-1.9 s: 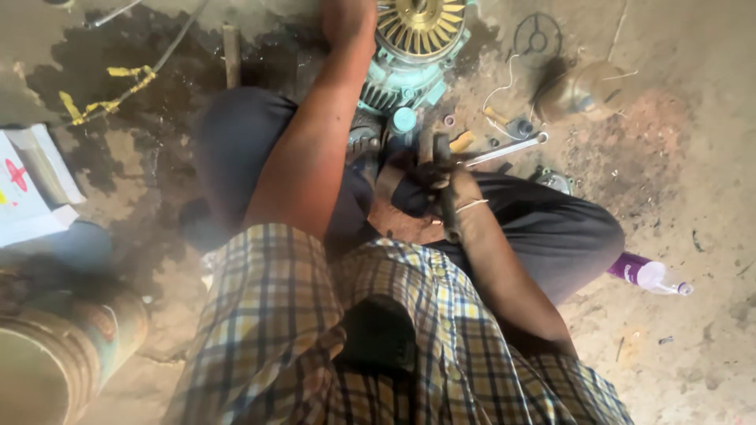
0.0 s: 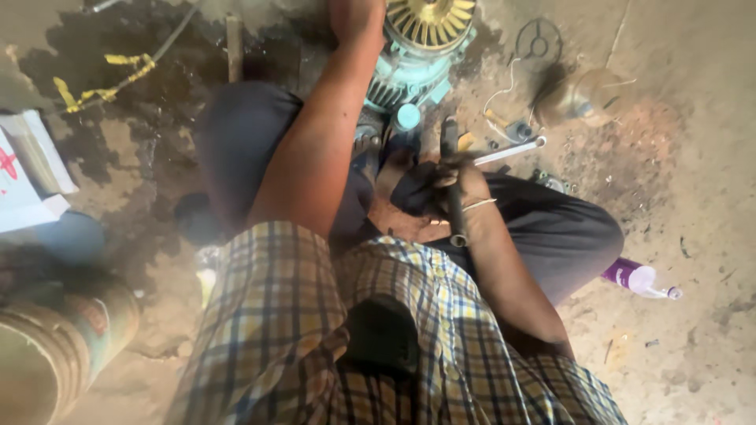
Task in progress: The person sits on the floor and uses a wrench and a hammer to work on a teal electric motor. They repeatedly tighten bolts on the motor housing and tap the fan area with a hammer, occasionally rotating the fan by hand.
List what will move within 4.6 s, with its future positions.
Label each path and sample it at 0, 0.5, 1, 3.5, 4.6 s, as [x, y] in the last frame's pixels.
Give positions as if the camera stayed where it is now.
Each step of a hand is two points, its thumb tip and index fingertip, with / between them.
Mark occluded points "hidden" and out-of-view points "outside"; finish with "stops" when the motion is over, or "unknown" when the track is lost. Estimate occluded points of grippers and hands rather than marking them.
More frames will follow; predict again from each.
teal electric motor with brass fan: hidden [422, 34] [421, 31] [411, 53] [423, 37]
hammer with dark metal handle: [452, 177] [458, 170] [451, 142] [423, 142] [423, 142]
right hand: [442, 150]/[450, 159] [455, 142]/[458, 144] [444, 110]/[448, 110] [470, 32]/[460, 26] [438, 62]/outside

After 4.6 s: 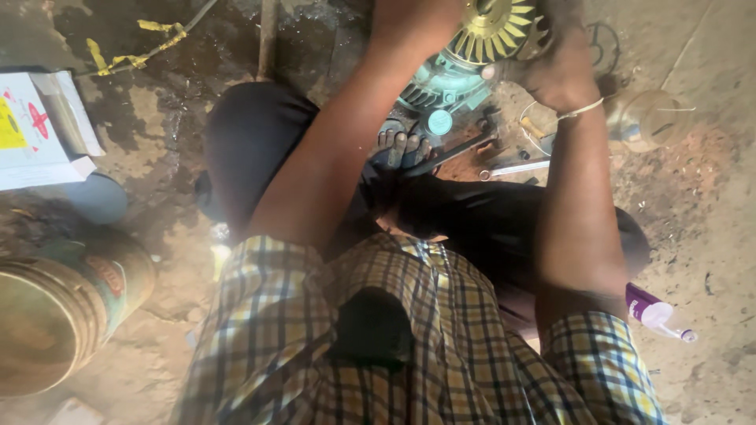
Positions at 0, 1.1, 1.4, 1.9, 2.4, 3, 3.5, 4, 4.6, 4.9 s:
teal electric motor with brass fan: [470, 47] [461, 43] [469, 34] stops
hammer with dark metal handle: [457, 150] [474, 144] [478, 140] [535, 117] [570, 103] [582, 77] [573, 75] [574, 93] [484, 175] [486, 179]
right hand: [483, 78]/outside [494, 102]/[489, 108] [475, 114]/[469, 120] [526, 87]/[523, 84] [552, 72]/[558, 62] [553, 61]/[566, 35] [551, 55]/[572, 22] [549, 72]/[569, 41] [476, 150]/[479, 146] [478, 147]/[482, 141]

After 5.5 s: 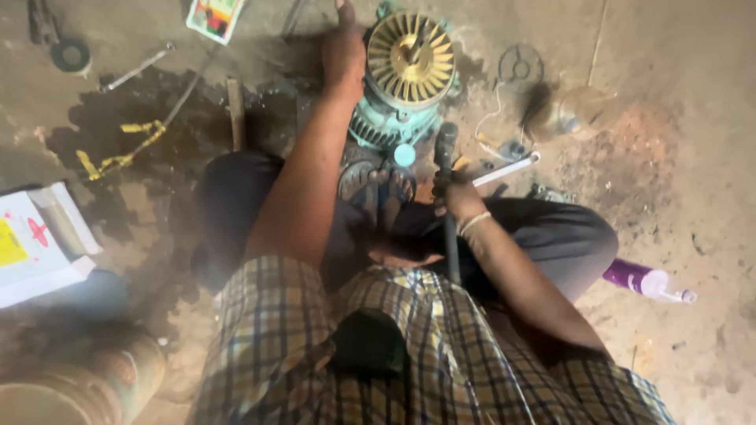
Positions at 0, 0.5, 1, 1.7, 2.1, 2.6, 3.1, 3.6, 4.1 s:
teal electric motor with brass fan: [405, 79] [405, 81] [399, 81] [394, 79] [395, 83] [426, 85] [422, 84] [424, 95] [441, 77]
hammer with dark metal handle: [449, 198] [449, 206] [442, 182] hidden hidden [410, 164] stops
left hand: outside/[369, 30] [354, 13]/[358, 23] [352, 19]/[351, 19] outside/[384, 8] [371, 15]/[392, 11] [322, 68]/[321, 66] [334, 15]/[340, 14] [378, 48]/[370, 64] [363, 37]/[358, 33]
right hand: [438, 181]/[439, 172] [436, 184]/[436, 182] [429, 173]/[431, 173] [437, 88]/[442, 82] [425, 90]/[435, 77] [481, 52]/[478, 50] [521, 70]/[516, 71] [469, 99]/[459, 86] [502, 78]/[498, 71]

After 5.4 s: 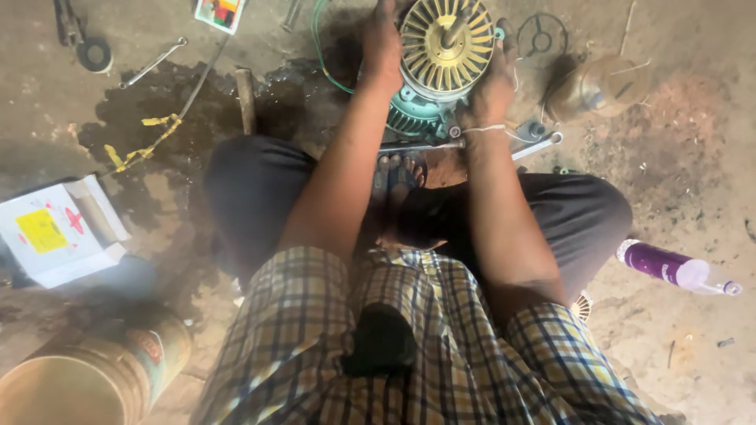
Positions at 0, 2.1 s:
right hand: [500, 34]/[501, 10] [515, 39]/[504, 22]

